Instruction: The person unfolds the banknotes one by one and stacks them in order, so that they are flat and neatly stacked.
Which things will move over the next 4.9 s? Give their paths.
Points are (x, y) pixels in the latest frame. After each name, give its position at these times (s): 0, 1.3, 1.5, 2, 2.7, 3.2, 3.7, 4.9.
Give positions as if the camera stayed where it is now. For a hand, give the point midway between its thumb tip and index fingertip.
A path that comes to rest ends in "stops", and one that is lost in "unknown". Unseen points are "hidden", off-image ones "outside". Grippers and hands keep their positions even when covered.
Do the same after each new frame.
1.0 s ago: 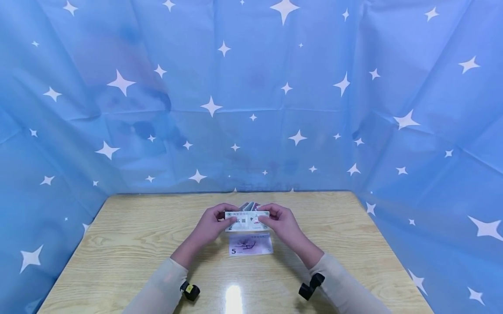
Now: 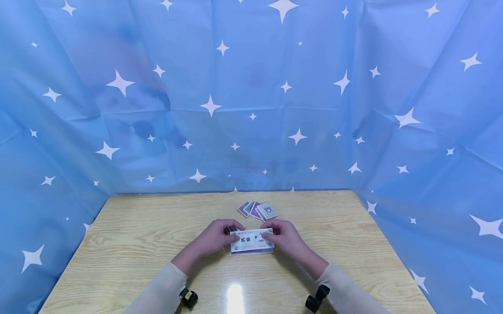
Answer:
left hand: (248, 235) (247, 239) (246, 239) (246, 240) (246, 238) (253, 223) (267, 207) (270, 212)
right hand: (268, 233) (266, 238) (266, 238) (266, 238) (267, 236) (277, 224) (281, 213) (277, 214)

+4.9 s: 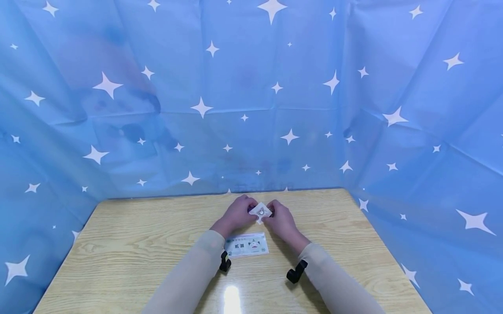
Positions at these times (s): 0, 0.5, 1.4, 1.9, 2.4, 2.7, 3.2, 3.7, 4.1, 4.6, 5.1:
cream banknote with brown print: (260, 211) (260, 211) (257, 214) (251, 216) (247, 213) (245, 215) (245, 223) (245, 224) stops
left hand: (264, 213) (264, 210) (260, 206) (256, 208) (250, 207) (249, 212) (251, 214) (251, 215) stops
right hand: (271, 214) (271, 211) (268, 213) (263, 215) stops

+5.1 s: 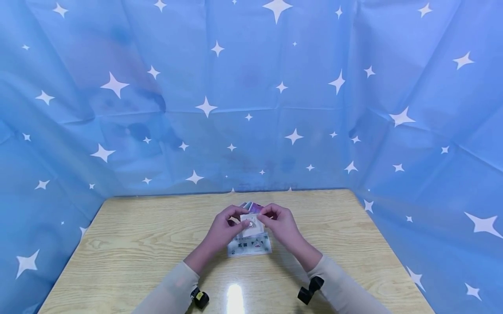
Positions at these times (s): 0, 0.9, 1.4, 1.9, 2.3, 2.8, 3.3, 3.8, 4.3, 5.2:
cream banknote with brown print: (251, 225) (250, 225) (247, 227) (247, 231) (248, 235) (250, 241) stops
left hand: (255, 217) (248, 219) (247, 220) (247, 223) (247, 227) (249, 234) (248, 236) (248, 238) (247, 239) (257, 207)
right hand: (265, 216) (271, 215) (268, 217) (263, 222) (263, 226) (263, 233) (263, 235) (263, 237) (262, 237) (271, 212)

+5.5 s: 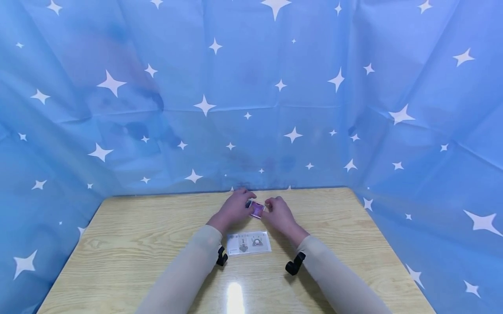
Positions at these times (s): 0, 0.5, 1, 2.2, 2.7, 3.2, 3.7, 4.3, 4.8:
magenta banknote: (256, 210) (256, 210) (258, 211) (256, 204) (253, 209) (248, 219) stops
left hand: (261, 203) (262, 207) (262, 208) (257, 200) (255, 210) stops
right hand: (269, 209) (267, 211) (269, 211) (269, 206) (266, 204) (258, 212) stops

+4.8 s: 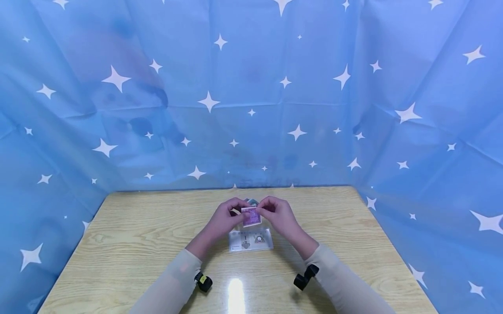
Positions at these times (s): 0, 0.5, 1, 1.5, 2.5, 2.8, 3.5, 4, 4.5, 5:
magenta banknote: (251, 216) (252, 216) (250, 220) (250, 227) (250, 237) stops
left hand: (257, 212) (256, 213) (251, 216) (248, 222) (247, 231) (246, 232) (245, 235) (244, 236) (243, 232) (250, 212)
right hand: (263, 210) (265, 210) (270, 213) (272, 218) (270, 230) (269, 231) (268, 233) (269, 233) (270, 231) (271, 215)

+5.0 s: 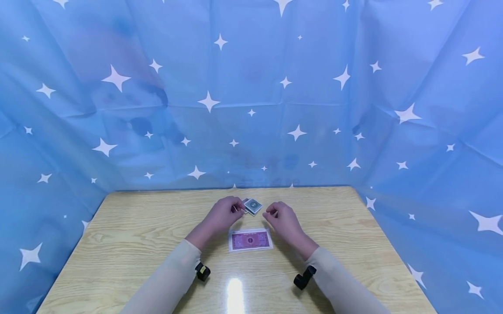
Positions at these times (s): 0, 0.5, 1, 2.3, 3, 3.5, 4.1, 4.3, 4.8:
dark gray-green banknote: (253, 206) (254, 206) (254, 206) (253, 205) (251, 212) (247, 209) (248, 211) (247, 215) (246, 219)
left hand: (250, 212) (259, 201) (259, 203) (256, 198) (254, 207) (249, 205) (250, 214) stops
right hand: (271, 215) (266, 207) (262, 209) (265, 202) (261, 207) (260, 212) (260, 208) (258, 210) (256, 213)

